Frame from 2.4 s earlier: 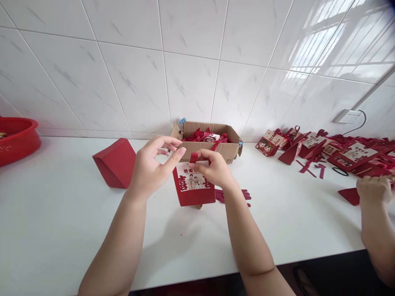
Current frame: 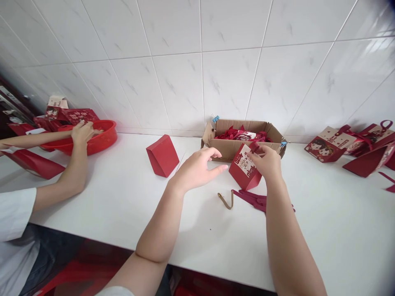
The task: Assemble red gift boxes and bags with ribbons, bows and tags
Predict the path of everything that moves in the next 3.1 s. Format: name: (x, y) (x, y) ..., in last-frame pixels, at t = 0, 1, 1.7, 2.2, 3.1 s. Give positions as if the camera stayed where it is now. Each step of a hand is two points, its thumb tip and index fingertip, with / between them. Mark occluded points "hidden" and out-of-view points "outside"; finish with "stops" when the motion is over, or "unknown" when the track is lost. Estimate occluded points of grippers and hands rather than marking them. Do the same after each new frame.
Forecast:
red gift box with illustrated tag: (246, 168) (303, 165) (301, 166) (312, 160) (312, 160)
plain red gift box: (163, 155) (163, 155) (164, 153) (207, 160) (229, 165)
left hand: (227, 166)/(223, 161) (227, 164)/(221, 160) (158, 148)/(145, 135) (198, 143)/(188, 131) (225, 150)/(224, 154)
right hand: (248, 153)/(251, 152) (318, 154)/(319, 156) (309, 144)/(309, 143) (262, 142)/(259, 139) (241, 150)/(243, 145)

